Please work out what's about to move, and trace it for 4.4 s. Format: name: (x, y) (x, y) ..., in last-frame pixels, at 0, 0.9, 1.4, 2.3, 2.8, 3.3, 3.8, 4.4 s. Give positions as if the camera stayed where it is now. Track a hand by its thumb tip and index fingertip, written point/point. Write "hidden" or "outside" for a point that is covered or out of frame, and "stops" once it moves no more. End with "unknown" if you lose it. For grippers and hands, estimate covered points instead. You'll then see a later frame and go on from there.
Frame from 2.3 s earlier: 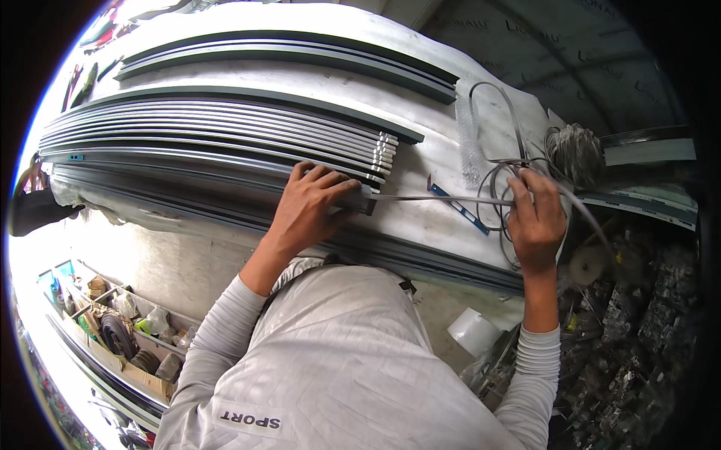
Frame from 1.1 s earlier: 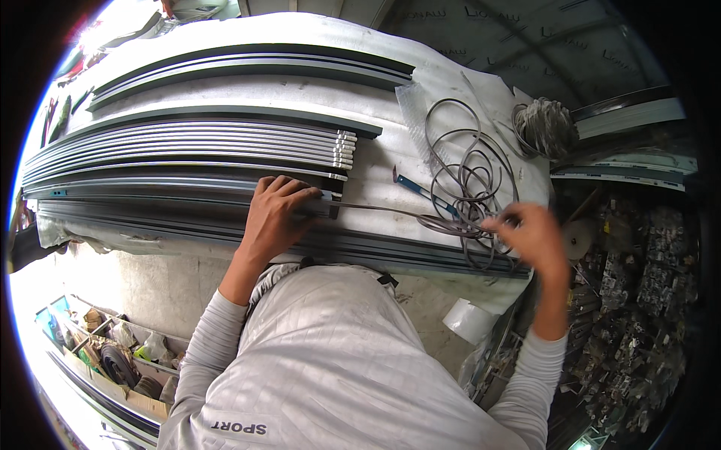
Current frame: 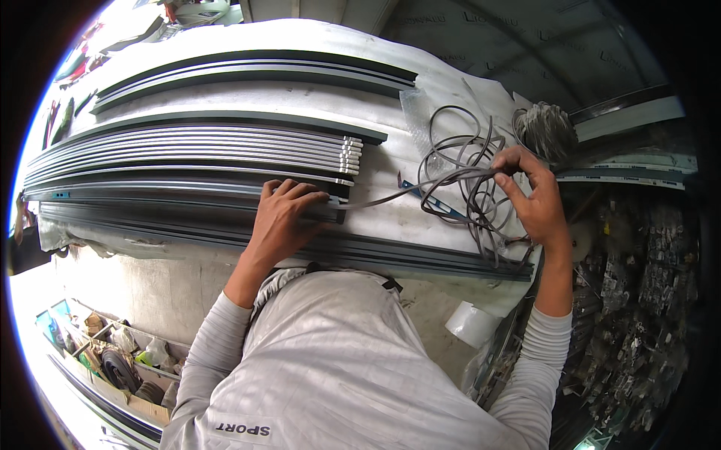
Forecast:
long grey weatherstrip: (471, 177) (468, 181) (482, 163) (483, 187) (503, 185) (499, 194) (498, 201) (493, 195)
left hand: (324, 224)/(326, 194) (411, 187)/(401, 187) (344, 166)/(359, 172) (400, 201)/(400, 182) (311, 221)/(316, 191) stops
right hand: (496, 177)/(501, 170) (428, 217)/(432, 187) (641, 180)/(627, 160) (417, 250)/(419, 215) (563, 185)/(569, 168) (380, 223)/(388, 217) (366, 214)/(376, 227) (361, 210)/(371, 216)

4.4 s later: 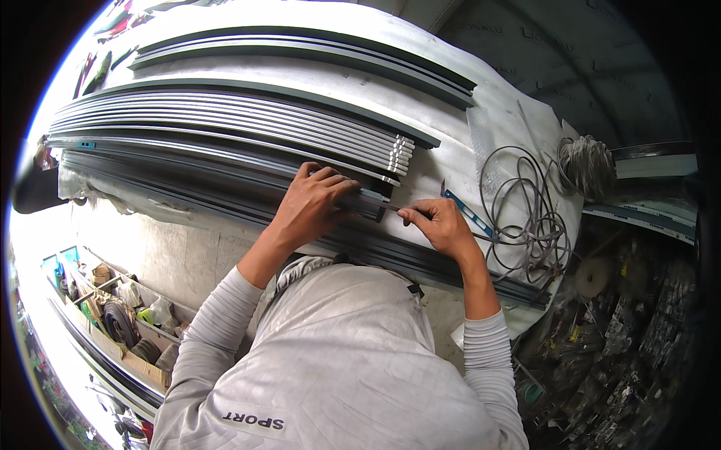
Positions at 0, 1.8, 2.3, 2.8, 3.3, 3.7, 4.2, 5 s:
right hand: (400, 212)/(408, 219) (400, 213)/(404, 217) (407, 214)/(412, 222) (412, 212)/(417, 224) (399, 210)/(400, 224) (407, 213)/(412, 231) (403, 201)/(410, 227) (419, 212)/(420, 224)

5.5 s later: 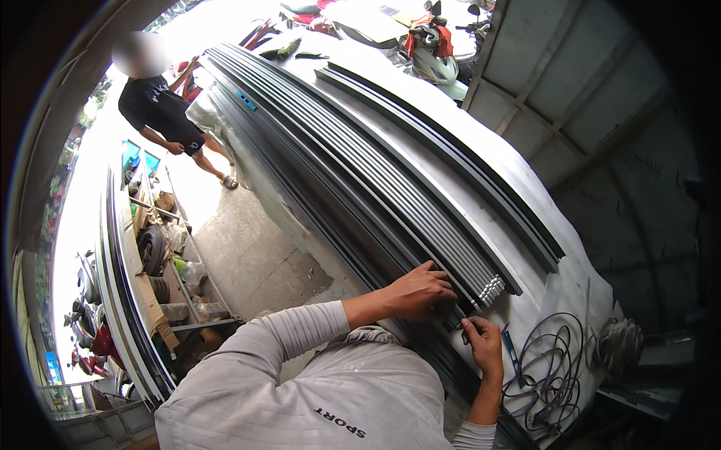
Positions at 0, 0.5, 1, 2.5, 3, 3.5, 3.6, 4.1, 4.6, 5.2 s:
red and black handled snips: (543, 427) (543, 427) (543, 427) (475, 345) (415, 341) (430, 332) (431, 332) (442, 331) stops
left hand: (433, 319)/(454, 300) (438, 325)/(457, 303) (470, 317)/(482, 298) (461, 378)/(470, 355) (408, 365)/(393, 359) (429, 357)/(414, 347) (431, 356)/(415, 347) (438, 351)/(422, 345) stops
right hand: (464, 321)/(458, 330) (457, 321)/(457, 327) (463, 336)/(468, 337) (491, 368)/(494, 360) (460, 327)/(463, 326) (459, 322)/(454, 333) (459, 322)/(454, 334) (461, 321)/(456, 335) (462, 321)/(463, 340) (470, 322)/(478, 338)

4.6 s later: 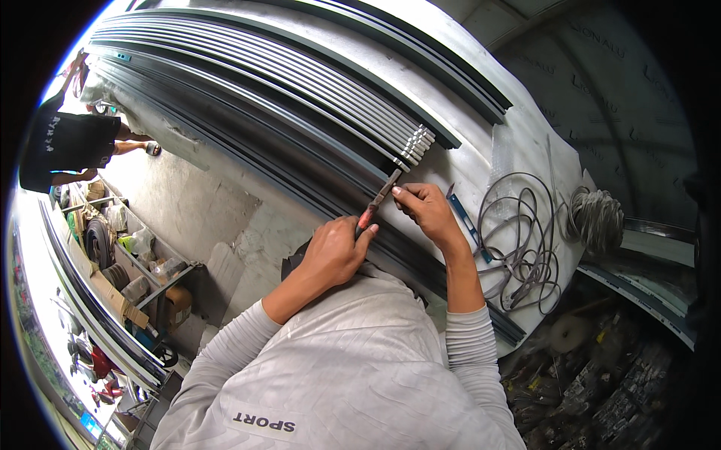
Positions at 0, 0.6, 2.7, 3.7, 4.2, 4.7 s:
long grey weatherstrip: (524, 247) (523, 247) (562, 262) (553, 280) (548, 290) (528, 242)
red and black handled snips: (375, 204) (374, 205) (472, 181) stops
long dark grey aluminium track profile: (259, 169) (259, 169) (259, 169) (259, 169) (259, 169) (360, 215)
left hand: (376, 230)/(353, 234) (372, 227)/(356, 229) (637, 235)/(618, 230) unknown
right hand: (392, 190)/(400, 212) (403, 189)/(419, 207) outside unknown

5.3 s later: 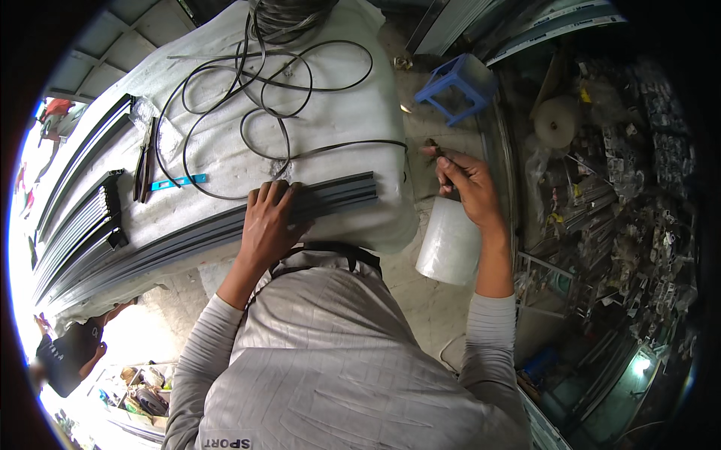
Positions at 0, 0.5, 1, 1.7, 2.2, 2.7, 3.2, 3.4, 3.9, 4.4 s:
long grey weatherstrip: (265, 103) (268, 110) (268, 108) (268, 109) (271, 106) (276, 104) (263, 111) (265, 112) (301, 107) (339, 93)
long dark grey aluminium track profile: (191, 238) (191, 238) (192, 238) (193, 238) (189, 235) (184, 243) (200, 236) (208, 235) (217, 234) (185, 248)
left hand: (306, 222)/(300, 184) (306, 222)/(298, 184) (306, 222)/(299, 184) (306, 223)/(299, 183) (308, 220)/(301, 182) (312, 220)/(303, 181) (307, 220)/(297, 182) (327, 220)/(312, 178) (351, 214)/(348, 173) (350, 227)/(350, 163)
right hand: (437, 160)/(423, 159) (390, 194)/(390, 194) (387, 193)/(388, 192) (388, 193)/(388, 193) (393, 194)/(394, 193) (400, 193)/(399, 190) (388, 191)/(387, 191) (383, 190)/(384, 192) (387, 194)/(383, 196) (408, 204)/(402, 202)

